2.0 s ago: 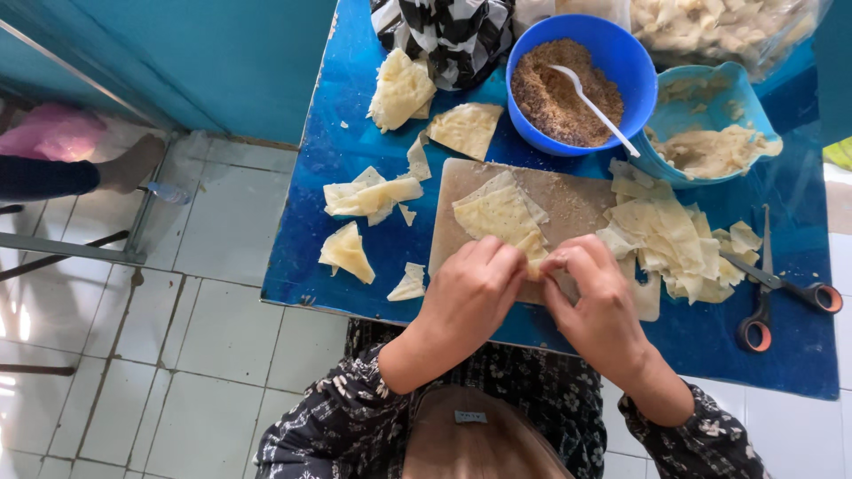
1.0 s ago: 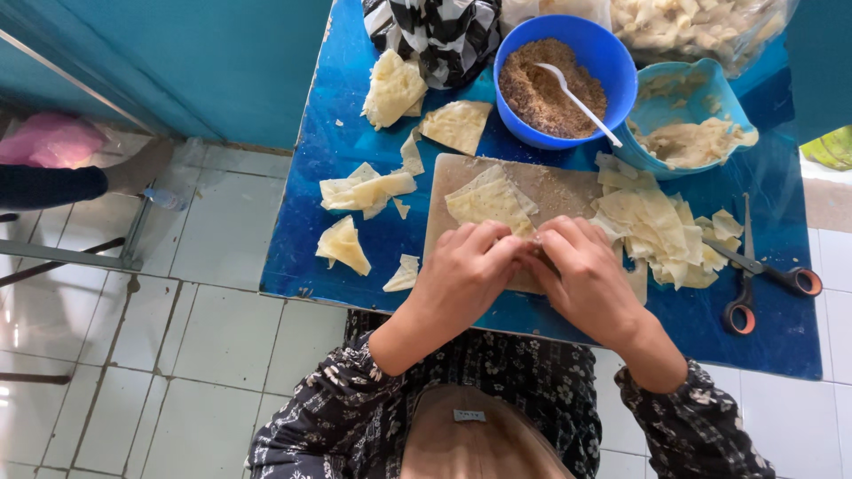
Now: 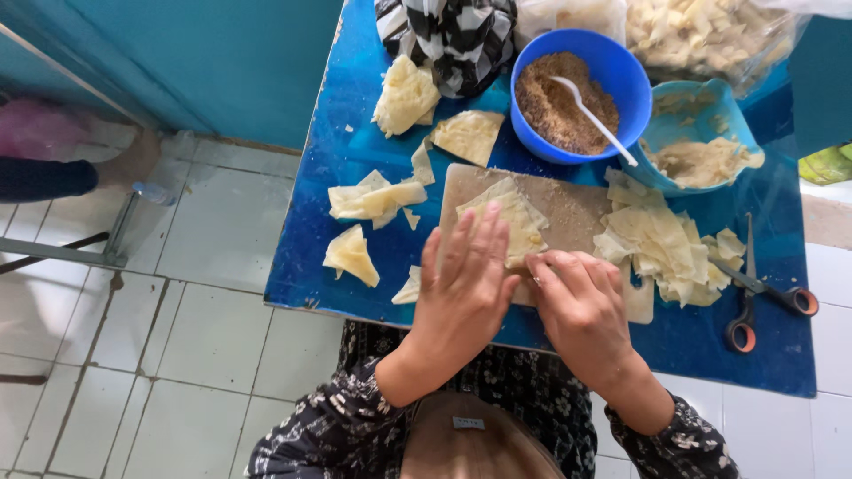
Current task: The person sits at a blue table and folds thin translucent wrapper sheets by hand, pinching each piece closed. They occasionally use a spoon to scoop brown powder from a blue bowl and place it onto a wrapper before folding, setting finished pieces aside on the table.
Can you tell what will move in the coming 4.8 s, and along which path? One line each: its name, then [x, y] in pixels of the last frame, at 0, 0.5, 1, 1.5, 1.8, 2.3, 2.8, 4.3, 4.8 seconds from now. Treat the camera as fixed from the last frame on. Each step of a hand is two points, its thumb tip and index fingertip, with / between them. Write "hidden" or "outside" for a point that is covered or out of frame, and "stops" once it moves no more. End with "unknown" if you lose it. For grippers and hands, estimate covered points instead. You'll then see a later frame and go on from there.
white plastic spoon: [595, 120] [595, 120] [595, 120] [595, 120] [595, 120] [576, 119] [597, 101] [550, 270] [607, 95]
thin pale wrapper sheet: [527, 275] [676, 134] outside hidden hidden hidden hidden hidden hidden
thin yellowish wrapper sheet: [507, 221] [507, 221] [507, 221] [500, 226] [511, 260] [519, 257] [519, 257] [514, 259] [525, 254]
left hand: [512, 275]/[502, 225] [492, 294]/[479, 251] [492, 289]/[483, 247] [468, 231]/[475, 206] [469, 232]/[472, 204] [483, 262]/[482, 253] [489, 263]/[481, 257] [491, 263]/[484, 259] [516, 264]/[507, 262]
right hand: [537, 283]/[532, 258] [690, 148]/[702, 140] [841, 7]/outside [520, 279]/[508, 255] [544, 303]/[525, 271] [590, 160]/[591, 130] [626, 95]/[612, 96] [604, 303]/[597, 290] [635, 130]/[640, 100]

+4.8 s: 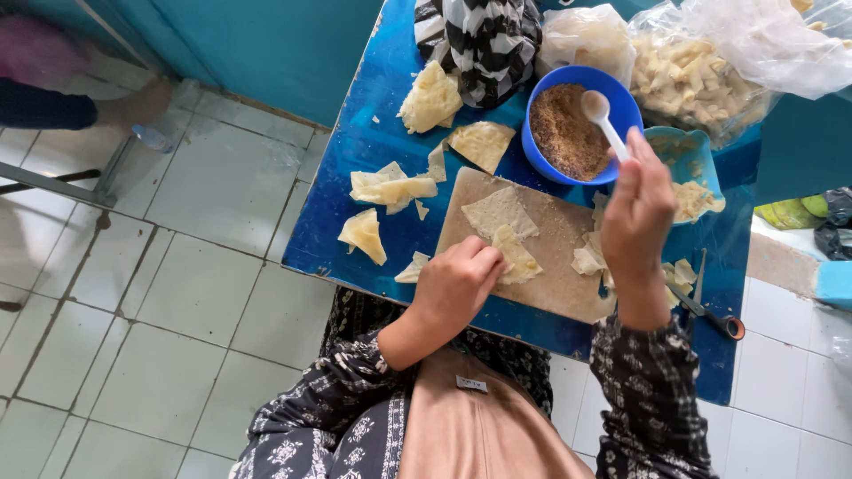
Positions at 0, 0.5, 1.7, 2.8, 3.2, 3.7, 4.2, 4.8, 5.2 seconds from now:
white plastic spoon: [610, 129] [611, 153] stops
thin yellowish wrapper sheet: [514, 257] [514, 268] [514, 260] [512, 251] [507, 249] [516, 255] [507, 235] [500, 240] [617, 184]
left hand: [505, 264]/[496, 261] [507, 279]/[499, 269] [499, 265]/[495, 259] [499, 265]/[506, 249] [489, 271]/[496, 256] [501, 271]/[504, 233] [476, 246]/[468, 200] [448, 260]/[452, 224] [465, 240]/[457, 212]
right hand: [628, 165]/[637, 139] [532, 276]/[543, 272] [514, 282]/[516, 271] [510, 273]/[510, 260] [516, 269]/[515, 254] [525, 268]/[522, 247] [518, 247]/[518, 229] [508, 255]/[509, 238] [636, 198]/[637, 185]

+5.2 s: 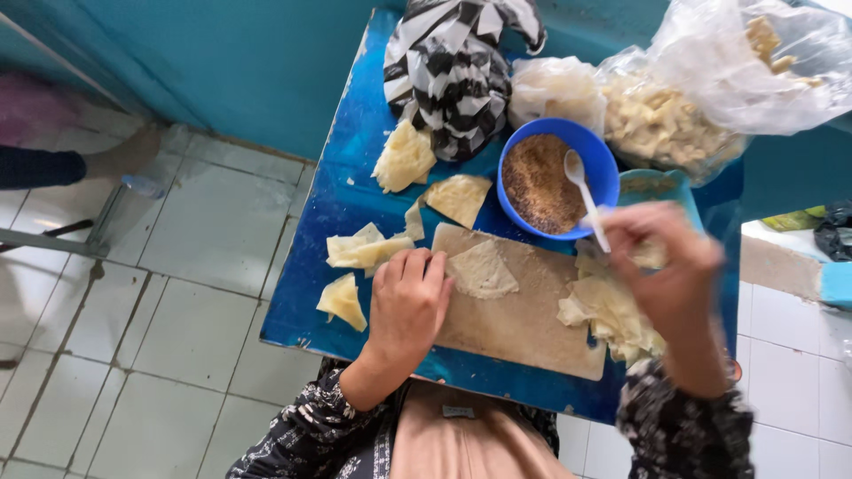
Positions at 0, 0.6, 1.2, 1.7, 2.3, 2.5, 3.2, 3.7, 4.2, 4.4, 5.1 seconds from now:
white plastic spoon: [587, 200] [587, 200] [587, 200] [578, 185] [560, 196] [557, 198] [584, 186] [614, 188] [556, 299] [529, 321] [593, 194]
thin translucent wrapper sheet: [482, 270] [490, 269] [496, 298] [495, 308] [495, 308] [495, 308] [495, 308] [494, 306] [482, 311] [476, 314] [487, 312]
left hand: [452, 282]/[443, 255] [473, 275]/[468, 253] [485, 289]/[489, 272] [486, 296]/[480, 279] outside/[541, 466] [489, 452]/[499, 438] [468, 277]/[454, 273] [469, 282]/[463, 265] [465, 290]/[464, 267] [466, 290]/[464, 267] [481, 300]/[481, 285]
right hand: [619, 236]/[618, 224] [556, 284]/[551, 266] [528, 316]/[519, 292] [596, 211]/[607, 188] [571, 220]/[572, 207] [559, 218]/[561, 203] [612, 182]/[594, 177] [657, 187]/[633, 183] [620, 306]/[596, 296] [565, 348]/[557, 333] [626, 217]/[652, 186]

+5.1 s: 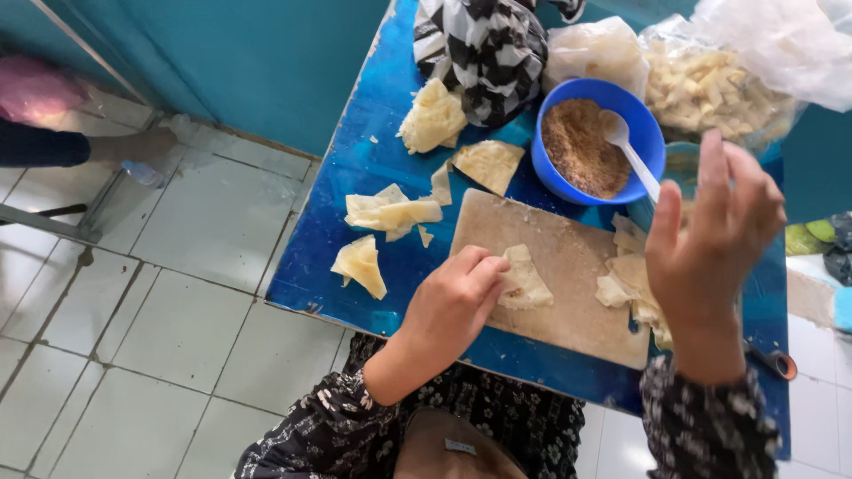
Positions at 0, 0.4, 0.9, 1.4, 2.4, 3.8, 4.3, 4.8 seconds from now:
thin translucent wrapper sheet: [523, 278] [520, 278] [517, 275] [520, 274] [515, 264] [515, 259] [517, 263] [530, 261]
left hand: [503, 284]/[504, 268] [510, 289]/[505, 278] [508, 289]/[509, 259] [506, 286]/[512, 262] [504, 286]/[505, 277] [500, 267]/[504, 259] [509, 262]/[503, 257] [506, 264]/[511, 258]
right hand: [667, 193]/[696, 158] [543, 298]/[554, 296] [530, 290]/[537, 274] [545, 288]/[549, 283] [537, 277]/[539, 272] [515, 273]/[529, 260] [515, 273]/[521, 263] [533, 261]/[534, 246]

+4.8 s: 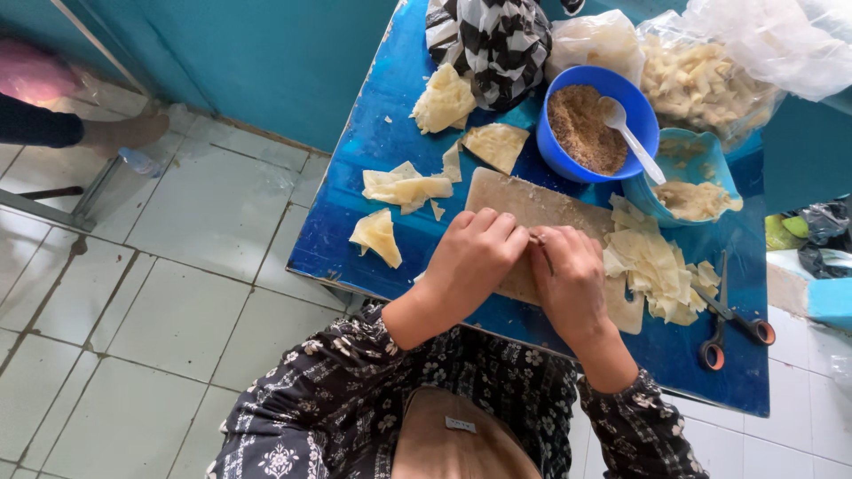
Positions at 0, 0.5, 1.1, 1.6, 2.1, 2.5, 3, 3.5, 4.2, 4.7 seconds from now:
thin translucent wrapper sheet: [534, 238] [513, 228] hidden hidden hidden hidden hidden hidden hidden hidden
small stack of wrapper sheets: hidden hidden hidden hidden [437, 119] [486, 155] [505, 172] [493, 181] [463, 178] [455, 165]
left hand: [506, 247]/[512, 242] [472, 284]/[491, 252] [341, 395]/[341, 389] [346, 372]/[345, 373] [378, 409]/[385, 397] [483, 408]/[473, 399] outside outside outside [434, 249]/[445, 246]
right hand: [532, 245]/[533, 230] [520, 242]/[522, 226] [822, 68]/[823, 84] [661, 87]/[671, 89] [432, 94]/[440, 96] [510, 141]/[511, 145] [523, 163]/[521, 166] [507, 175]/[509, 177] [469, 171]/[473, 174] [470, 157]/[475, 160]

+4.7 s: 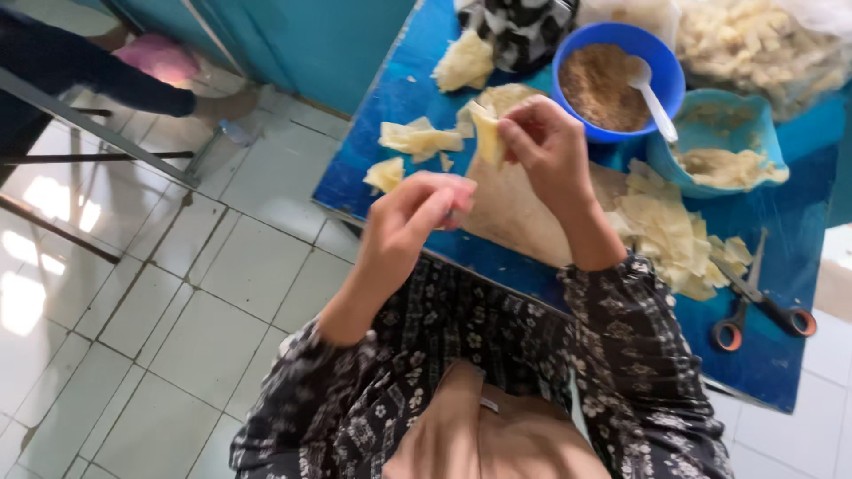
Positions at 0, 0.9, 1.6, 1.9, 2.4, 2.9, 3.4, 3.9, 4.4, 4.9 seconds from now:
small stack of wrapper sheets: [487, 134] [510, 171] [500, 182] [519, 222] [483, 167] [511, 188] [505, 205] [498, 219] [505, 194] [480, 196]
thin yellowish wrapper piece: hidden hidden hidden hidden hidden hidden [536, 203] [533, 200] [531, 198] [525, 189]
left hand: [445, 203]/[459, 203] [505, 162]/[527, 167] [500, 193]/[512, 190] [518, 218]/[530, 214] [472, 157]/[493, 151] [492, 196]/[523, 181] [478, 196]/[499, 185] [493, 215]/[504, 198] [514, 198]/[508, 192] [470, 179]/[483, 173]
right hand: [502, 127]/[508, 130] [529, 176]/[526, 170] [506, 222]/[505, 204] [553, 216]/[535, 210] [543, 192]/[559, 170] [510, 203]/[511, 198] [571, 203]/[563, 197] [560, 223]/[555, 201] [555, 200]/[562, 197] [552, 195]/[555, 190]

